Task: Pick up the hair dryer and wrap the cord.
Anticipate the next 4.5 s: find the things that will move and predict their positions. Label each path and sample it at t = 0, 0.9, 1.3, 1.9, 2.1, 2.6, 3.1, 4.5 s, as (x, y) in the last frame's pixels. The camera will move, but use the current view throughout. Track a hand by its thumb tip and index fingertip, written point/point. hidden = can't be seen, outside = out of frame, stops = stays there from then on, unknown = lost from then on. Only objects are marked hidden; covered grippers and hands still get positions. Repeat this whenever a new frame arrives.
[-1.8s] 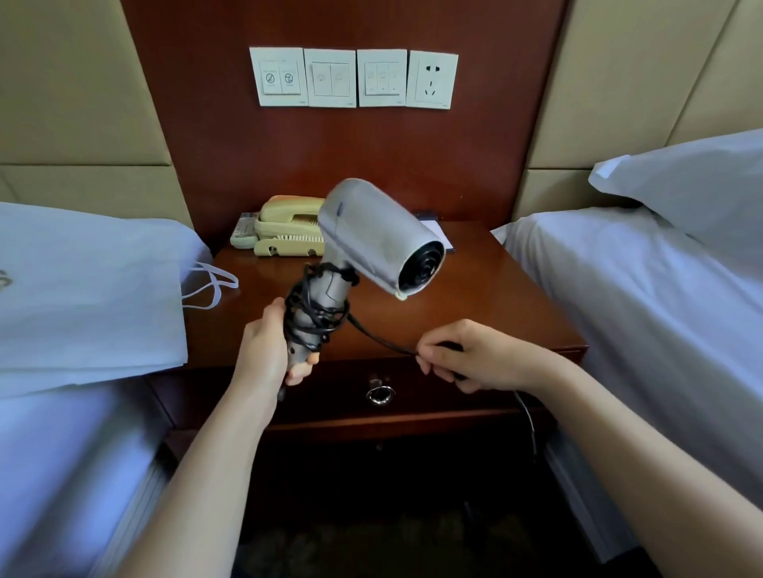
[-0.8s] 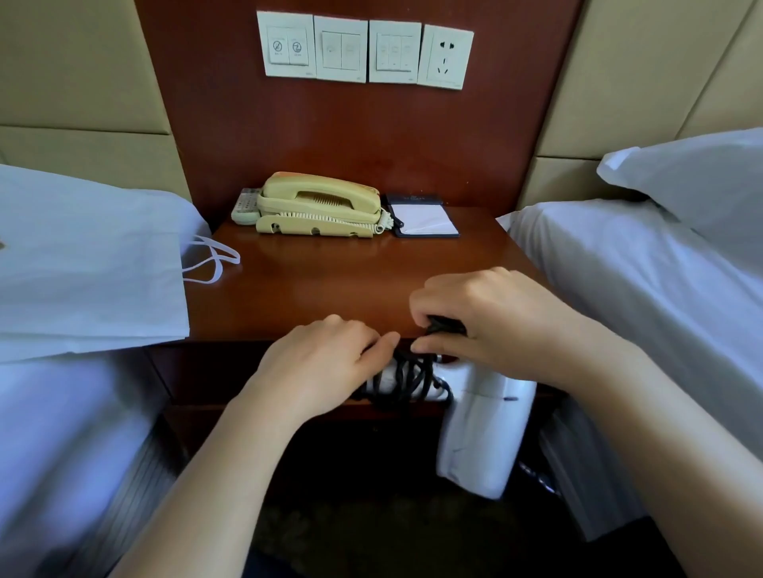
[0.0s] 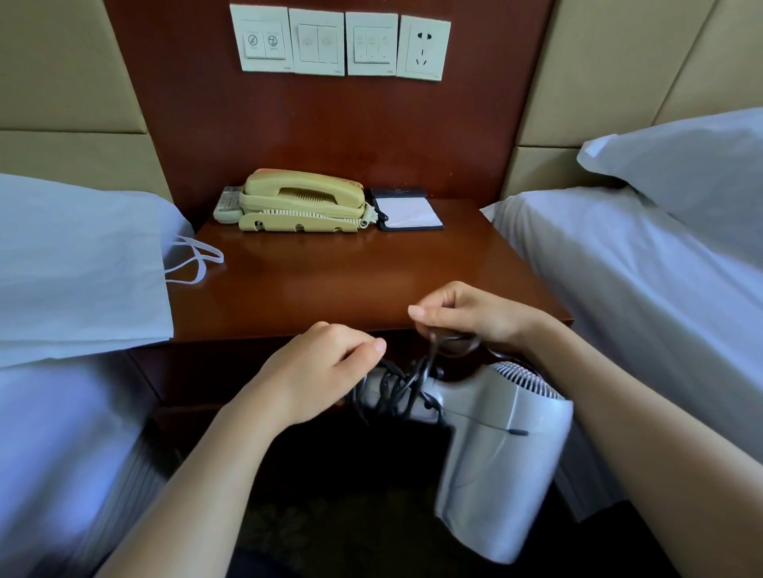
silver hair dryer with black cord: (477, 423) (369, 240) (322, 227) (379, 271) (410, 331) (443, 416) (469, 459) (413, 367)
left hand: (384, 337)/(346, 370) (301, 288)/(331, 326) (275, 293)/(306, 318) (293, 264)/(296, 317) (320, 269)/(309, 315) (371, 329)/(331, 363) (378, 340)/(356, 383) (320, 276)/(316, 306)
right hand: (400, 317)/(436, 342) (396, 296)/(433, 330) (372, 339)/(425, 358) (362, 353)/(386, 359) (371, 292)/(390, 303) (394, 328)/(443, 314) (371, 355)/(416, 358) (332, 325)/(369, 321)

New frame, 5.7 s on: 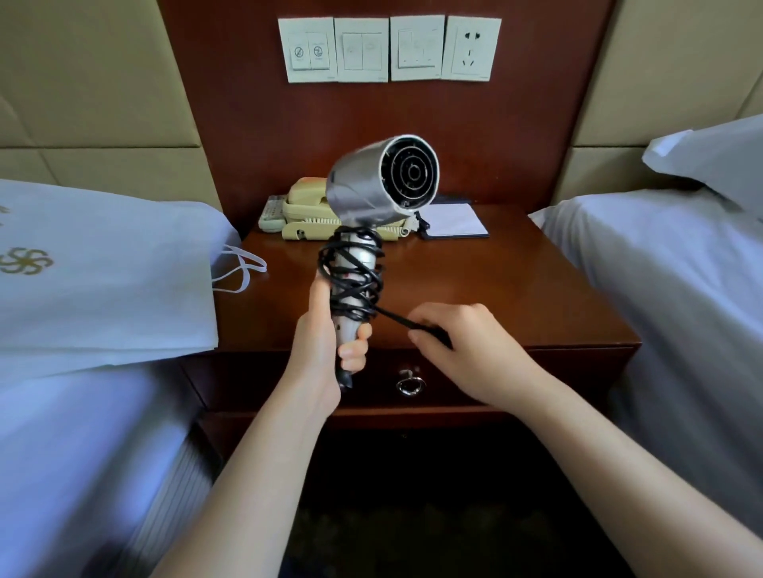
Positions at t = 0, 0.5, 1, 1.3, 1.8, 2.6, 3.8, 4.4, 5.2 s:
silver hair dryer with black cord: (361, 220) (405, 239) (418, 260) (422, 266) (418, 267) (423, 262) (429, 255) (423, 262) (432, 267)
left hand: (324, 264)/(368, 309) (373, 269)/(372, 283) (389, 283)/(377, 288) (382, 287)/(379, 293) (372, 307)/(373, 280) (401, 275)/(393, 274) (398, 273)/(406, 281) (400, 281)/(400, 295) (403, 293)/(424, 274)
right hand: (407, 329)/(407, 336) (408, 319)/(412, 306) (419, 291)/(423, 286) (424, 287)/(420, 286) (418, 290)/(417, 281) (412, 282)/(417, 280) (428, 282)/(427, 275) (409, 274)/(412, 265) (429, 275)/(434, 289)

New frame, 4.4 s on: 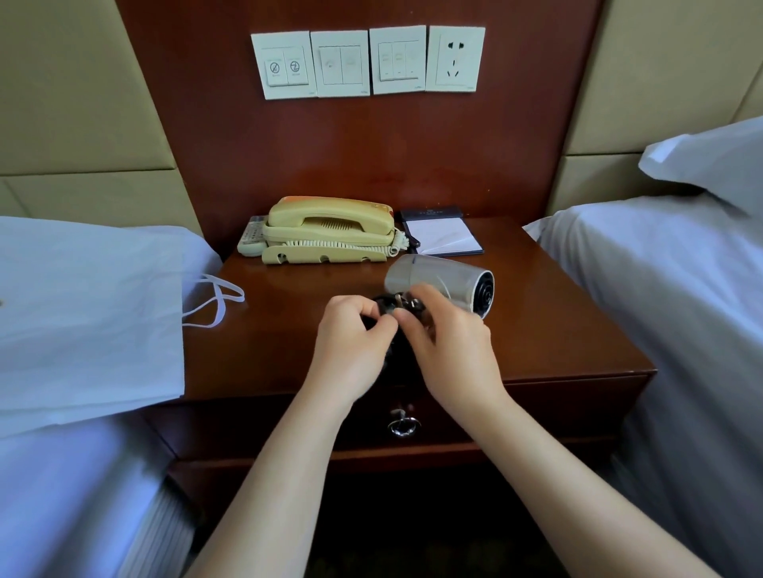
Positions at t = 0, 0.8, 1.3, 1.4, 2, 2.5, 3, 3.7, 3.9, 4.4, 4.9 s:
silver hair dryer with black cord: (411, 290) (421, 295) (419, 294) (421, 295) (417, 294) (406, 293) (383, 288) (395, 295) (394, 298) (399, 292) (403, 281)
left hand: (387, 312)/(387, 327) (390, 326)/(413, 304) (447, 361)/(417, 287) (449, 364)/(417, 286) (433, 335)/(423, 299) (427, 336)/(416, 293) (407, 348)/(356, 301) (359, 340)/(376, 302) (375, 325)/(382, 304) (376, 312)/(382, 311) (359, 315)/(342, 315)
right hand: (396, 305)/(399, 293) (419, 304)/(425, 319) (441, 296)/(429, 284) (441, 295)/(431, 293) (428, 292)/(429, 305) (435, 297)/(416, 298) (405, 307)/(399, 277) (398, 306)/(395, 276) (397, 308)/(387, 282) (402, 306)/(387, 280) (400, 304)/(374, 286)

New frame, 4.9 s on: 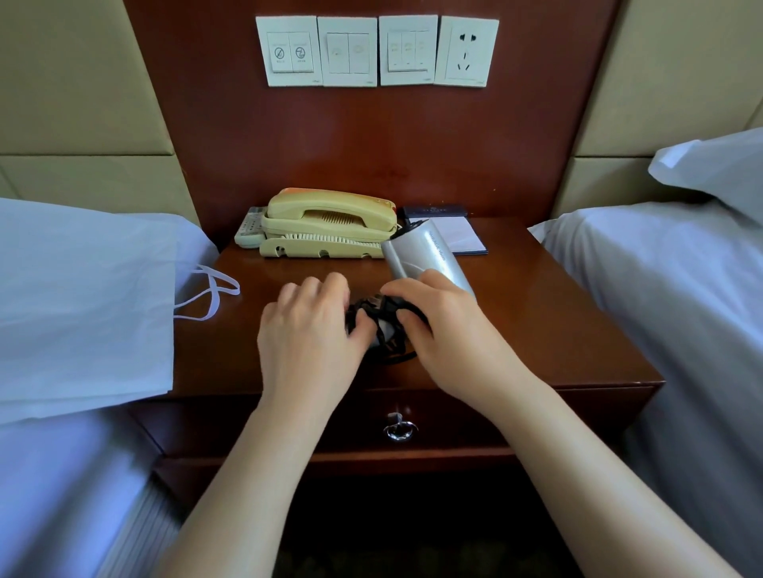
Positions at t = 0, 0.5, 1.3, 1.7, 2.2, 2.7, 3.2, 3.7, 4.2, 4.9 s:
silver hair dryer with black cord: (405, 280) (415, 282) (411, 278) (411, 283) (405, 306) (417, 289) (431, 270) (402, 263) (410, 263) (416, 269)
left hand: (359, 314)/(340, 313) (366, 300)/(361, 304) (373, 306)/(359, 315) (383, 308)/(374, 320) (356, 335)/(354, 338) (386, 312)/(392, 344) (400, 319)/(381, 275) (407, 324)/(402, 289) (406, 334)/(390, 271) (413, 338)/(400, 272)
right hand: (402, 304)/(375, 283) (404, 298)/(383, 296) (407, 312)/(394, 315) (402, 310)/(380, 310) (408, 310)/(406, 275) (441, 292)/(436, 262) (457, 282)/(455, 304) (427, 279)/(436, 294) (431, 274)/(436, 312) (441, 285)/(441, 301)

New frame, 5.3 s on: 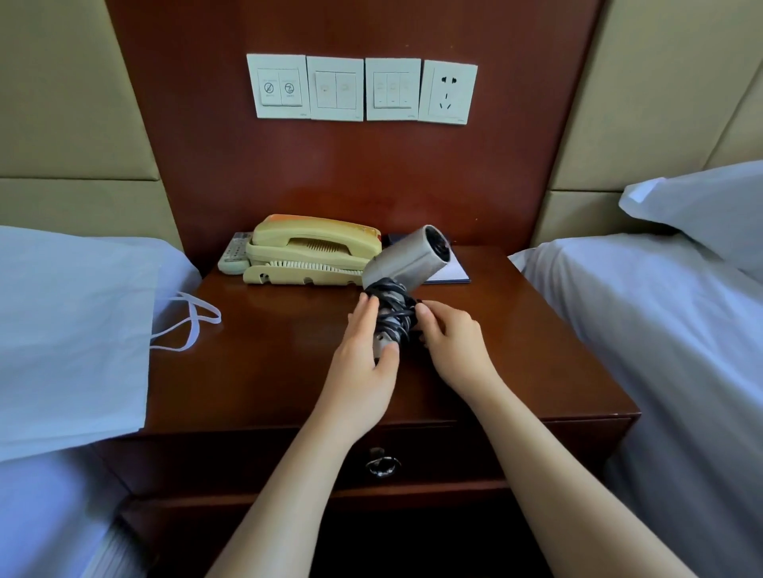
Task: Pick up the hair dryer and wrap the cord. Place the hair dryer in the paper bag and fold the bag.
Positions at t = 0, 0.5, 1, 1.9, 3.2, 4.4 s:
silver hair dryer with black cord: (391, 284) (397, 281) (402, 273) stops
white paper bag with gold logo: (63, 337) (63, 337) (63, 337) outside (239, 283) (234, 323)
left hand: (388, 334)/(376, 284) (384, 317)/(375, 289) (331, 354)/(343, 352) (30, 405)/(55, 391) (278, 331)/(271, 309) (375, 350)/(408, 375)
right hand: (417, 304)/(408, 315) (437, 303)/(433, 292) (390, 318)/(381, 331) (84, 370)/(78, 378) (396, 311)/(383, 335) (362, 340)/(373, 298)

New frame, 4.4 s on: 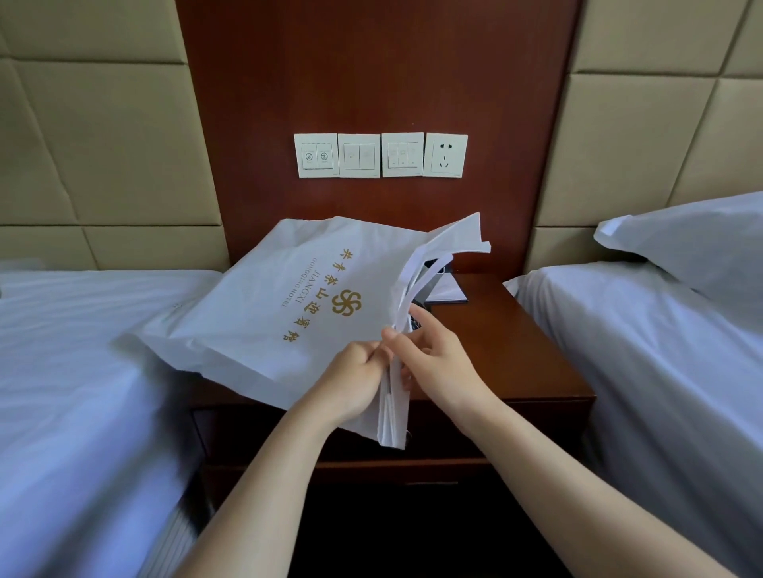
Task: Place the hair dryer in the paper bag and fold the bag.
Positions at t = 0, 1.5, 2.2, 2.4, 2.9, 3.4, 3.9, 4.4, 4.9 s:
white paper bag with gold logo: (310, 312) (303, 316) (291, 360) (286, 359) (235, 326) (244, 367) (241, 384) (251, 347) (255, 356)
left hand: (391, 338)/(414, 357) (352, 328)/(334, 313) (310, 240)/(283, 242) (268, 253)/(274, 216) (180, 200)/(199, 177) (271, 279)/(272, 250) (279, 219)/(274, 262) (234, 191)/(227, 231) (218, 219)/(237, 238)
right hand: (384, 327)/(389, 304) (371, 308)/(335, 304) (313, 339)/(306, 308) (263, 378)/(257, 355) (254, 359)/(249, 360) (301, 265)/(304, 230) (279, 290)/(257, 237) (383, 252)/(364, 227) (423, 293)/(429, 310)

